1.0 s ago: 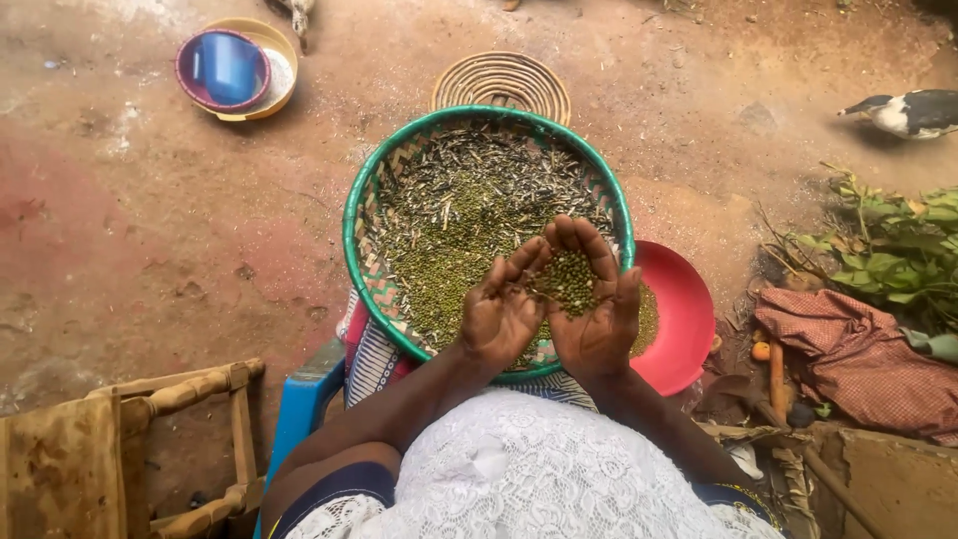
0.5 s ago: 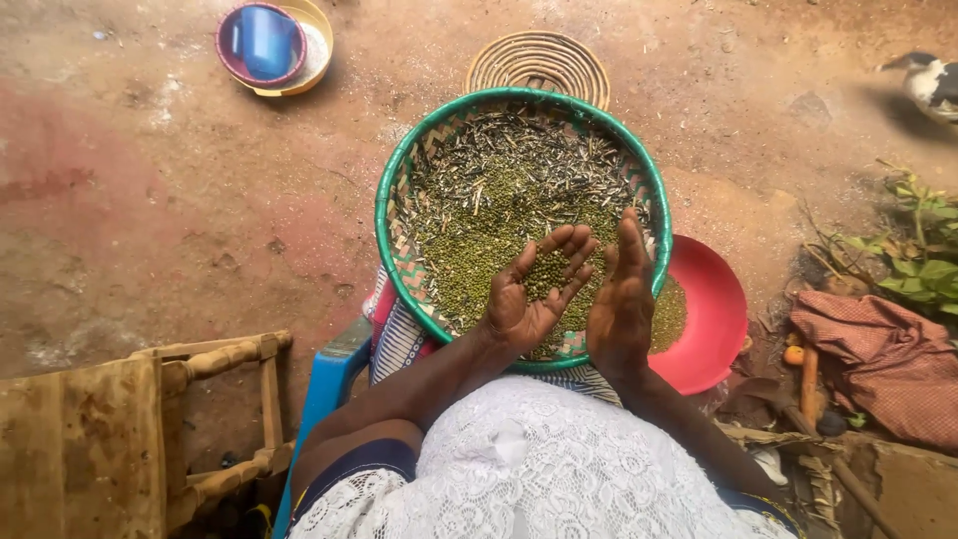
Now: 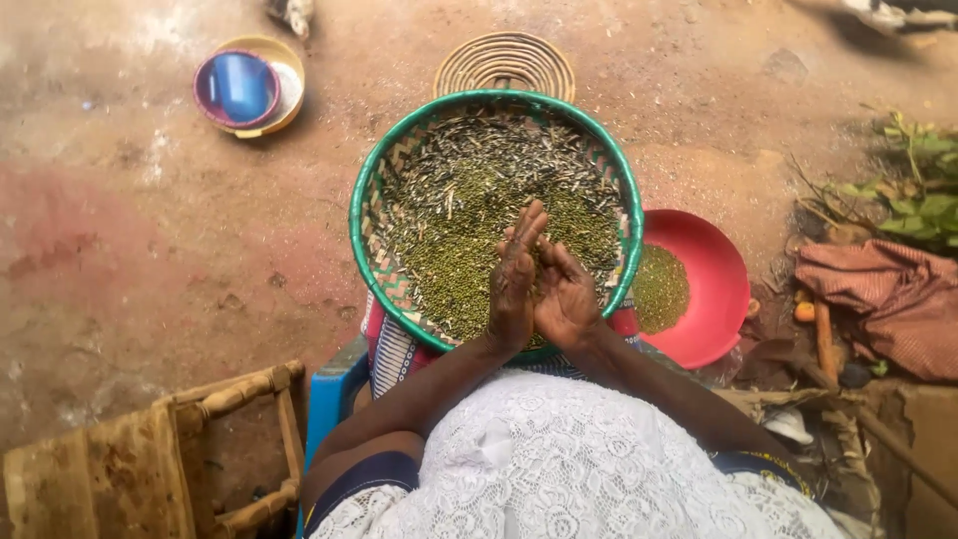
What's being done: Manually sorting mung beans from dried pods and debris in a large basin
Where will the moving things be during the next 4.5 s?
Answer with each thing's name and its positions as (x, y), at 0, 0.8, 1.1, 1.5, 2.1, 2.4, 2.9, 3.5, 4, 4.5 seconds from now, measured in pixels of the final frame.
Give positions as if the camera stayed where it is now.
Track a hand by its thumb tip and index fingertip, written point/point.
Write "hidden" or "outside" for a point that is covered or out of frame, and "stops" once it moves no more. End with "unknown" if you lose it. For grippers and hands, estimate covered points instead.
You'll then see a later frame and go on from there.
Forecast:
handful of green mung beans: (540, 280) (637, 262) (761, 279) hidden hidden hidden hidden hidden hidden hidden
handful of green mung beans: hidden hidden hidden hidden hidden hidden hidden (548, 267) (546, 233) (505, 252)
left hand: (520, 255)/(543, 212) (476, 244)/(476, 218) (478, 244)/(485, 225) (482, 240)/(490, 226) (429, 235)/(442, 229) (423, 231)/(439, 225) (432, 229)/(449, 223) (465, 207)/(488, 201) (490, 234)/(512, 222) (474, 227)/(505, 205)
right hand: (563, 246)/(535, 227) (656, 242)/(635, 218) (781, 263)/(768, 243) (827, 285)/(817, 289) (646, 270)/(639, 245) (505, 291)/(502, 286) (491, 343)/(489, 340) (557, 248)/(547, 247) (616, 219)/(554, 194) (595, 249)/(541, 188)

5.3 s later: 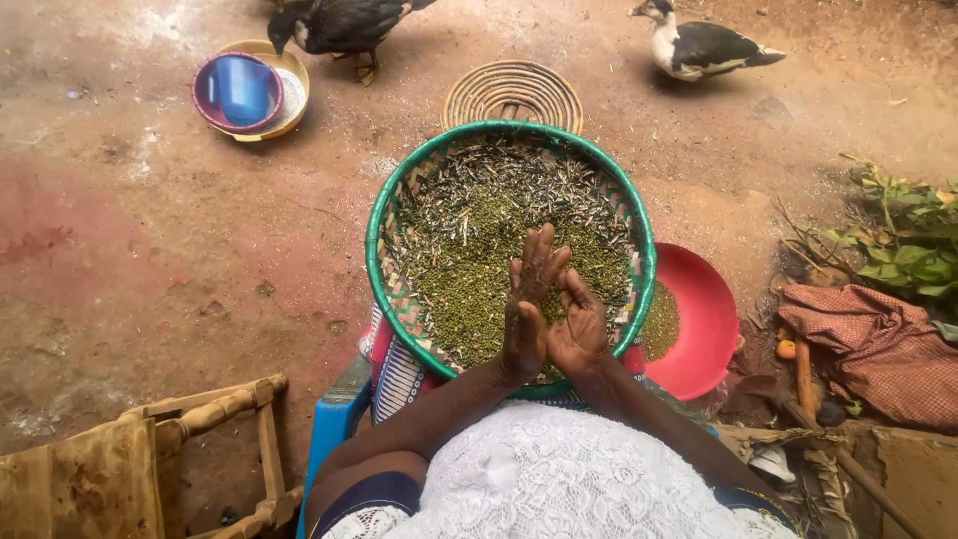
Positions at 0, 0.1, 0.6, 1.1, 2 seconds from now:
handful of green mung beans: (554, 305) (556, 298) (539, 292) (531, 295) (529, 296)
left hand: (516, 303)/(561, 244) (510, 307)/(552, 241) (497, 261)/(544, 236) stops
right hand: (580, 275)/(555, 263) (585, 271)/(556, 259) (633, 300)/(574, 240) (568, 293)/(566, 281) (580, 291)/(579, 289)

